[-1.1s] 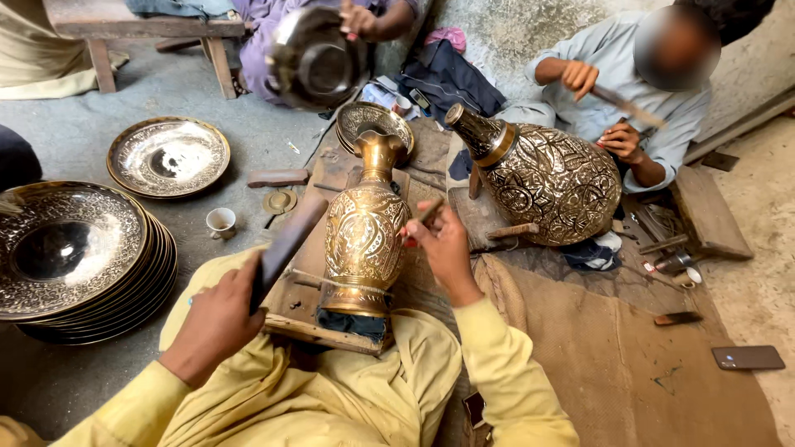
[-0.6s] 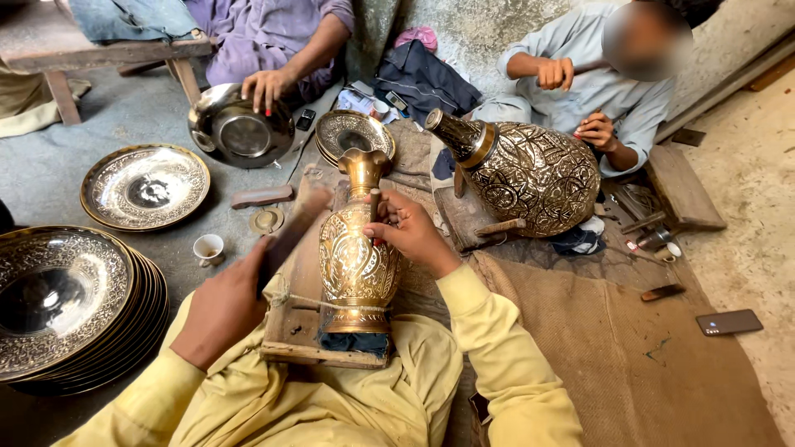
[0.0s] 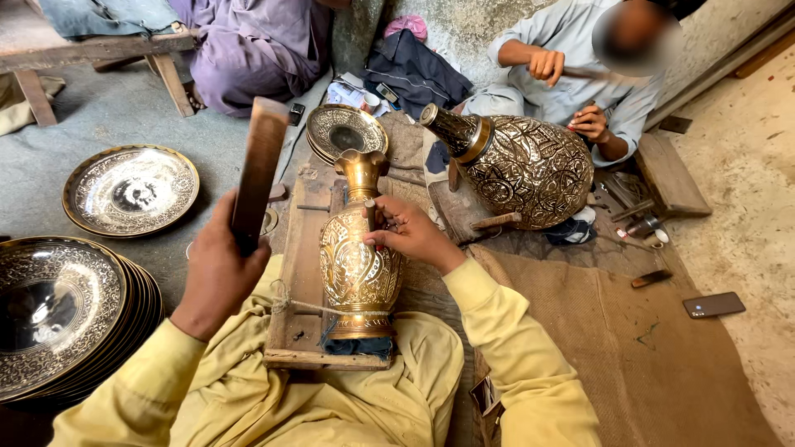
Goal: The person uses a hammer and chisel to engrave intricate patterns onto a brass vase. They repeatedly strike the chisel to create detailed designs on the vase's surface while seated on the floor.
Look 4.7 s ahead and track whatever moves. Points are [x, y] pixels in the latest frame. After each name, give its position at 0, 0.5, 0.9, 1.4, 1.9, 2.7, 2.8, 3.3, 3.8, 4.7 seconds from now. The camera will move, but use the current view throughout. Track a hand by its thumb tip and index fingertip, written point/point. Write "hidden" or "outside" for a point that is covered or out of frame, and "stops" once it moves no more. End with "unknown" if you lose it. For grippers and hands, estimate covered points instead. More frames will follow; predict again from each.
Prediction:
wooden striking stick: [253, 192] [272, 184] [285, 204] [294, 179] [306, 161] [299, 186] [312, 169] [336, 161] [349, 158] [320, 153]
small metal chisel: [371, 221] [366, 225] [374, 224] [379, 223] [380, 223] [385, 226] [385, 227] [388, 229] [393, 232] [401, 231]
left hand: [256, 243]/[262, 193] [272, 238]/[277, 188] [273, 227]/[280, 177] [274, 214]/[293, 168] [284, 199]/[308, 171] [295, 184]/[317, 167] [301, 183]/[317, 165] [310, 178]/[326, 162] [318, 175]/[342, 163] [343, 165]/[354, 161]
right hand: [367, 241]/[363, 219] [365, 245]/[364, 232] [369, 243]/[368, 225] [370, 240]/[371, 224] [371, 240]/[374, 224] [370, 242]/[379, 227] [370, 242]/[380, 227] [372, 243]/[382, 227] [376, 243]/[387, 231] [382, 241]/[394, 232]

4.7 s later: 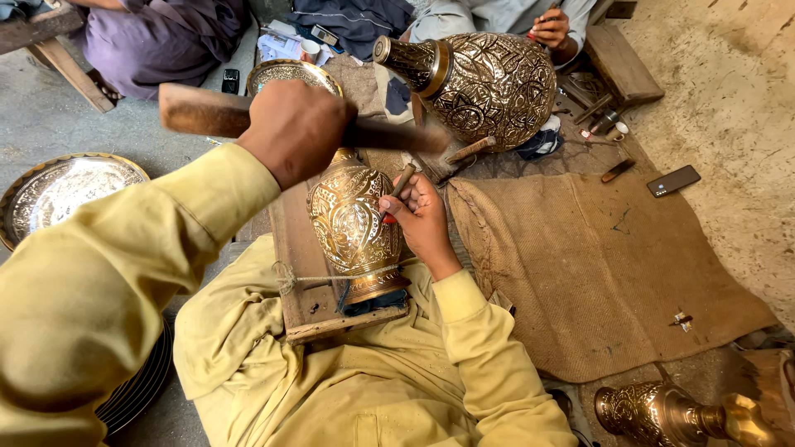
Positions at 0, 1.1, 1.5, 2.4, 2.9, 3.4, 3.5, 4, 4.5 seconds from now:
wooden striking stick: [306, 124] [348, 132] [361, 130] [337, 128] [334, 116] [343, 124] [382, 140] [379, 147] [364, 152]
small metal chisel: [399, 186] [406, 199] [408, 200] [412, 203] [413, 204] [413, 207] [413, 208] stops
left hand: [332, 132]/[341, 125] [363, 135]/[365, 133] [373, 133]/[377, 127] [378, 146]/[376, 145] [382, 141]/[379, 140] [384, 150]/[380, 146] [385, 154]/[377, 152] [391, 158]/[381, 155] [385, 165]/[377, 154]
right hand: [383, 200]/[393, 188] [390, 203]/[402, 193] [391, 204]/[404, 196] [396, 206]/[409, 200] [395, 208]/[408, 202] [394, 209]/[408, 207] [395, 210]/[408, 209] stops

